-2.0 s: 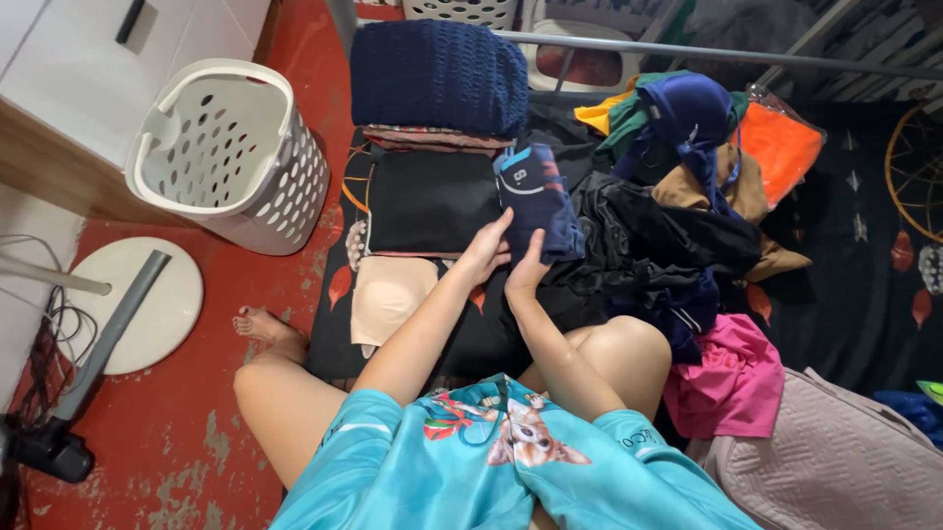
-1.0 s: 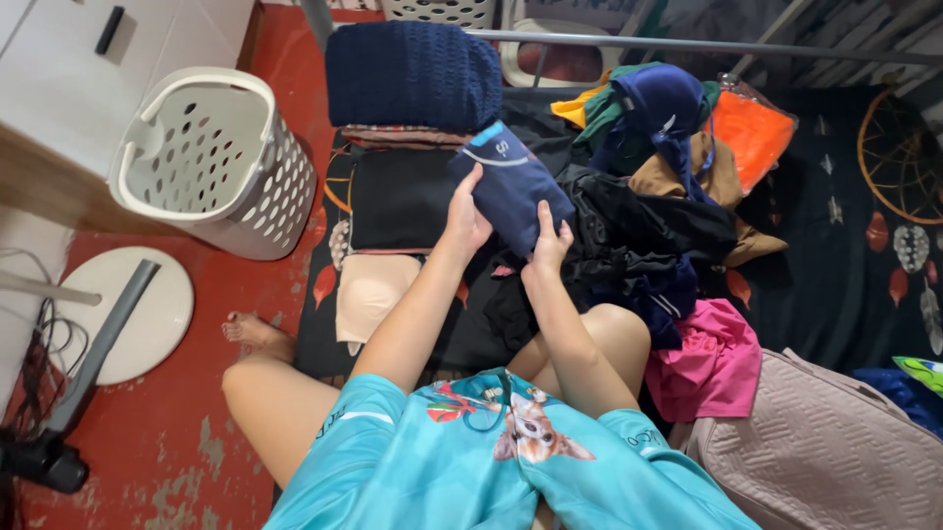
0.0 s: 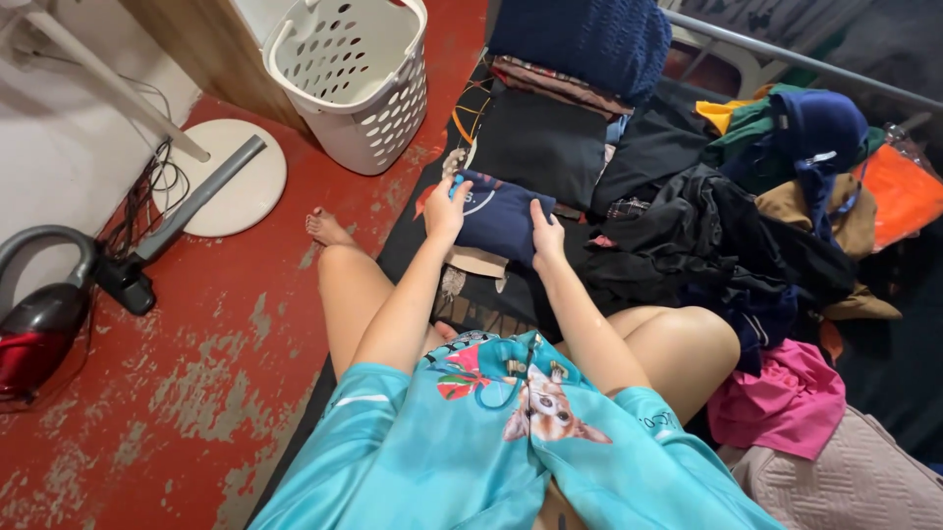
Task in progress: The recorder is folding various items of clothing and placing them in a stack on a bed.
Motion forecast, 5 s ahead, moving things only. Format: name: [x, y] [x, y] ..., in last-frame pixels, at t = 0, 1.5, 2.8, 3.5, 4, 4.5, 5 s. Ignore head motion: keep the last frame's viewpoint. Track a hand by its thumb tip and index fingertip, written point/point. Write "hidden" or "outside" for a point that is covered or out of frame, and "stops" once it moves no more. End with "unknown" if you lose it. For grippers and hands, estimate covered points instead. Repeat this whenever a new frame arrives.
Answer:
folded navy shirt with light blue trim: [501, 218] [487, 236] hidden hidden hidden hidden [529, 235]
beige padded bandeau bra: [477, 261] [377, 172] [484, 228] [484, 228] [494, 228] stops
left hand: [471, 183]/[459, 178] [383, 168]/[369, 143] [475, 222]/[466, 200] [476, 215]/[474, 204] [550, 192]/[553, 182] [650, 192]/[654, 174] [682, 207]/[690, 185]
right hand: [534, 199]/[529, 205] [514, 217]/[536, 221] [488, 223]/[494, 210] [485, 226]/[493, 204] [553, 195]/[551, 186] [646, 207]/[653, 197] [694, 219]/[740, 204]

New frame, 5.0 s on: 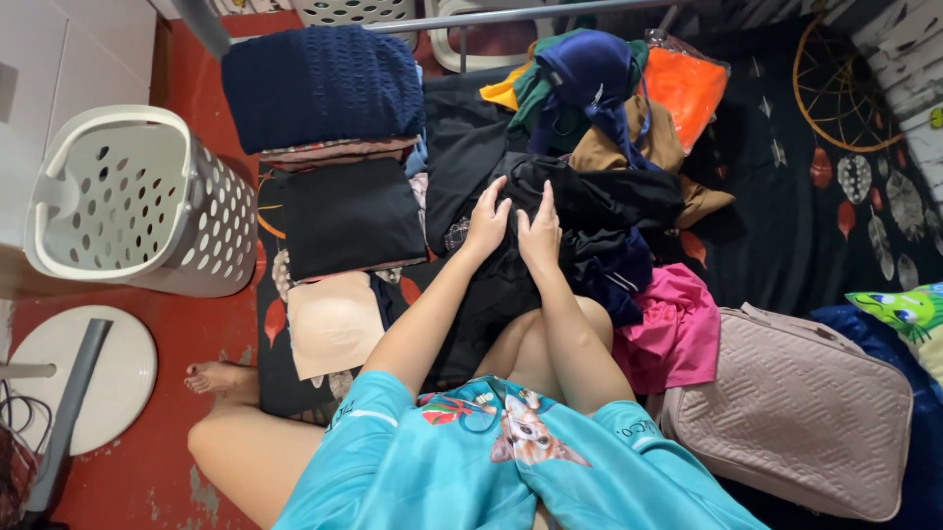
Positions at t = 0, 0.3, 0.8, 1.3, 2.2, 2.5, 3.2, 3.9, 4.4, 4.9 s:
black T-shirt with white graphic: [597, 200] [583, 204] [543, 217] [446, 192] [315, 178] [225, 237] [179, 313] [218, 345] [226, 324] [237, 325]
left hand: [507, 199]/[504, 177] [508, 221]/[498, 178] [494, 195]/[496, 174] [410, 177]/[435, 170] [227, 224]/[248, 206] [158, 290]/[172, 269] [70, 366]/[102, 325] [107, 343]/[113, 326] [144, 327]/[135, 322] [143, 321]/[143, 312]
right hand: [519, 209]/[547, 179] [516, 208]/[520, 204] [471, 240]/[467, 217] [512, 202]/[524, 179] [351, 166]/[321, 165] [230, 226]/[198, 224] [165, 332]/[157, 322] [149, 350]/[129, 338] [167, 325]/[166, 332] [192, 307]/[189, 318]

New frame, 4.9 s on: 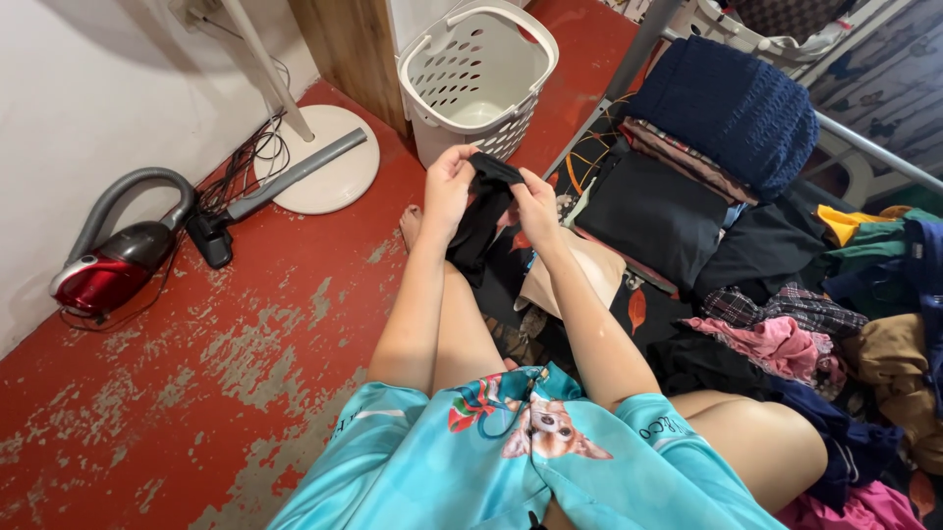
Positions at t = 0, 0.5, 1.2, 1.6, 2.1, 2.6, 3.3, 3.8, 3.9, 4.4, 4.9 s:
black T-shirt with white graphic: [483, 209] [494, 205] [517, 231] [535, 201] [535, 230] [534, 223] [538, 217] [504, 202] [510, 190] [517, 180] [487, 203]
left hand: [475, 160]/[481, 153] [488, 153]/[496, 159] [545, 211]/[551, 208] [515, 189]/[508, 163] [504, 172]/[512, 173] [534, 248]/[532, 198] [540, 245]/[548, 243] [486, 162]/[454, 146] [485, 187]/[474, 205] [474, 195]/[465, 192] [461, 171]/[459, 162]
right hand: [513, 177]/[500, 181] [535, 163]/[532, 178] [504, 191]/[506, 176] [509, 196]/[514, 167] [508, 210]/[513, 185] [527, 214]/[527, 196] [521, 200]/[522, 183] [502, 229]/[508, 209] [504, 213]/[504, 196] [560, 189]/[557, 175] [546, 187]/[545, 170]

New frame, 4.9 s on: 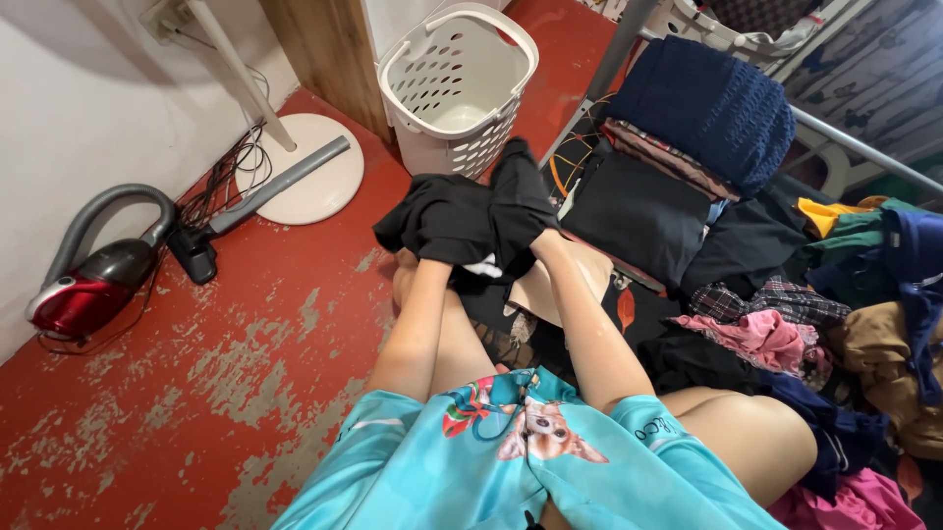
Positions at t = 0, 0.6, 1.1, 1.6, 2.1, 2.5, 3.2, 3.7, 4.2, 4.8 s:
black T-shirt with white graphic: [471, 218] [489, 215] [470, 216] [461, 232] [466, 238] [476, 264] [435, 228] [432, 234] [458, 236] [479, 231]
left hand: [444, 187]/[442, 178] [417, 183]/[429, 165] [422, 172]/[439, 147] [447, 166]/[464, 139] [457, 195]/[446, 159] [448, 221]/[462, 218] [351, 187]/[387, 173] [374, 188]/[437, 179] [393, 223]/[398, 233] [444, 207]/[442, 207]
right hand: [530, 200]/[528, 183] [522, 219]/[522, 205] [525, 215]/[525, 200] [508, 237]/[505, 235] [512, 215]/[514, 204] [522, 209]/[525, 198] [481, 206]/[471, 210] [481, 238]/[478, 206] [515, 200]/[514, 185] [515, 196]/[510, 173]

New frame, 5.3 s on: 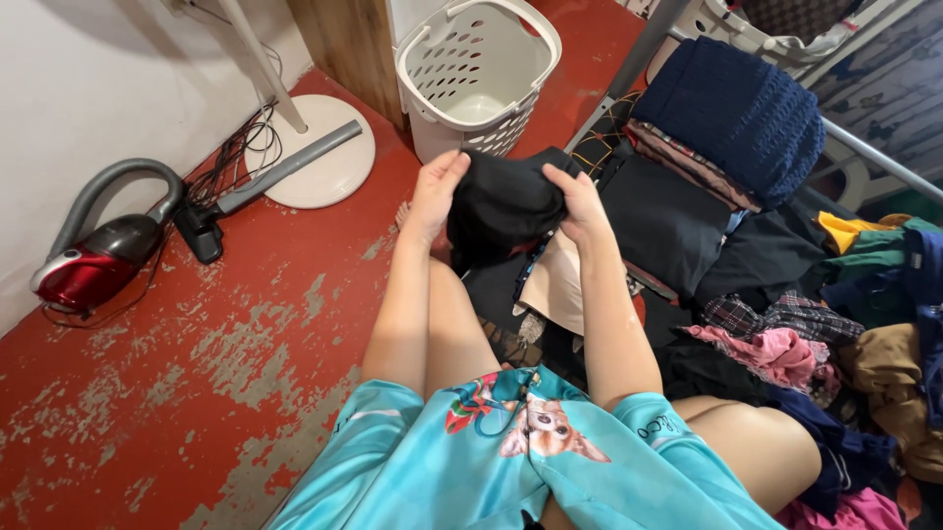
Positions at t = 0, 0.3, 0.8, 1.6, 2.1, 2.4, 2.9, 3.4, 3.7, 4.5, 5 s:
black T-shirt with white graphic: [504, 203] [501, 184] [474, 184] [471, 182] [475, 192] [475, 196] [458, 208] [468, 201] [469, 209] [469, 200] [472, 201]
left hand: [469, 163]/[480, 162] [441, 143]/[448, 126] [471, 155]/[463, 121] [434, 138]/[415, 101] [428, 127]/[406, 131] [406, 137]/[408, 122] [401, 148]/[398, 131] [394, 150]/[391, 159] [404, 167]/[392, 171] [384, 161]/[378, 154] [384, 155]/[391, 150]
right hand: [547, 168]/[544, 160] [607, 156]/[622, 137] [527, 181]/[538, 173] [520, 154]/[513, 152] [533, 186]/[525, 142] [551, 172]/[554, 146] [533, 146]/[517, 148] [547, 136]/[537, 131] [558, 143]/[549, 147] [567, 129]/[562, 123] [563, 136]/[559, 138]

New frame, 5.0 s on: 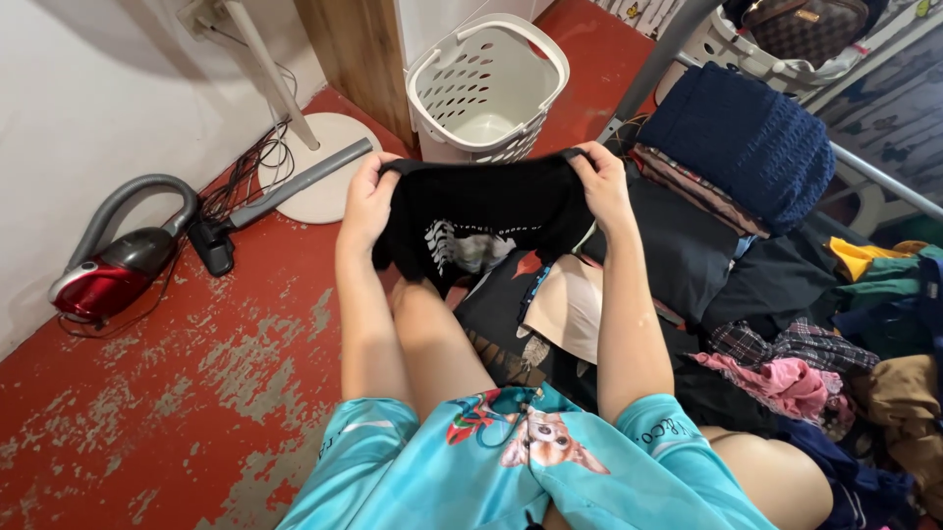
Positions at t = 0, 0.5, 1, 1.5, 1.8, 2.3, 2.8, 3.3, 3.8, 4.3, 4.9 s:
black T-shirt with white graphic: [480, 216] [476, 223] [484, 207] [485, 233] [481, 232] [465, 227] [471, 222] [465, 213] [479, 206] [451, 200] [457, 191]
left hand: [398, 171]/[404, 166] [412, 186]/[406, 183] [435, 146]/[419, 154] [482, 151]/[472, 167] [491, 170]/[456, 116] [481, 176]/[466, 165] [463, 164]/[448, 154] [467, 151]/[455, 140] [440, 180]/[423, 150] [397, 137]/[401, 128] [386, 130]/[397, 116]
right hand: [570, 156]/[565, 157] [569, 170]/[561, 178] [549, 146]/[541, 150] [493, 171]/[485, 158] [493, 191]/[485, 157] [496, 221]/[495, 201] [521, 223]/[518, 212] [529, 221]/[529, 211] [552, 194]/[546, 186] [543, 197]/[538, 181] [548, 185]/[542, 171]

